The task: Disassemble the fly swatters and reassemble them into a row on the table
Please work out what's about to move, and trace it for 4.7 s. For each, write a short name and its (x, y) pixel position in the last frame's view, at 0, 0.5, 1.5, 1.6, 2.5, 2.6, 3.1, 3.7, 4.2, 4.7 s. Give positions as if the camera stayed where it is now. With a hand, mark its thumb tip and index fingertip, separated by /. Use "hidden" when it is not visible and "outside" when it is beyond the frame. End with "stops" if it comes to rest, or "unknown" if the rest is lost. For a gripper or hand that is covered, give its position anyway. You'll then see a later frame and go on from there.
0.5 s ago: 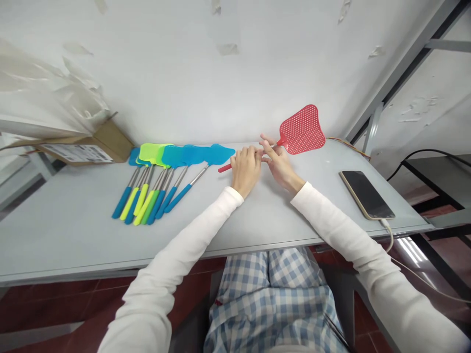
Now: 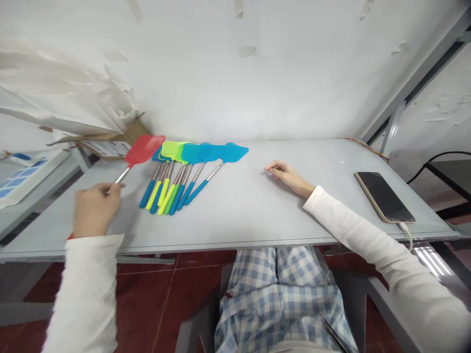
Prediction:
red fly swatter: (123, 175) (112, 188) (112, 193) stops
blue fly swatter: (215, 172) (215, 172) (273, 156) (274, 158) (274, 141) (274, 142) (272, 148) (270, 155) stops
left hand: (116, 188)/(124, 190) (124, 190)/(112, 182) (266, 162)/(268, 158) (267, 163)/(269, 159) (235, 149)/(236, 151) (232, 150)/(234, 153) (230, 148)/(231, 158) (258, 155)/(253, 158) (266, 162)/(263, 160) (268, 162)/(265, 162)
right hand: (268, 170)/(266, 171) (269, 171)/(267, 172) (281, 150)/(274, 152) (282, 149)/(276, 151) (324, 129)/(323, 133) (329, 129)/(327, 133) (327, 134)/(322, 136) (285, 141)/(282, 145) (281, 145)/(276, 149) (276, 151)/(276, 155)

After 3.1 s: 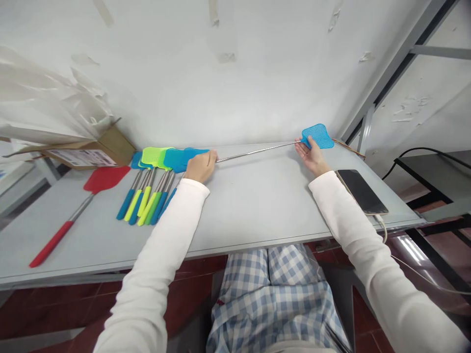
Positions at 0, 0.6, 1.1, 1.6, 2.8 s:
blue fly swatter: (258, 151) (254, 158) (255, 158) (256, 161) (259, 153)
left hand: (214, 152)/(217, 162) (242, 158)/(239, 161) (252, 165)/(248, 163) (254, 165)/(251, 165) (198, 168)/(201, 167)
right hand: (308, 135)/(304, 137) (267, 144)/(265, 148) (264, 148)/(260, 151) (260, 153)/(261, 157) (342, 131)/(331, 134)

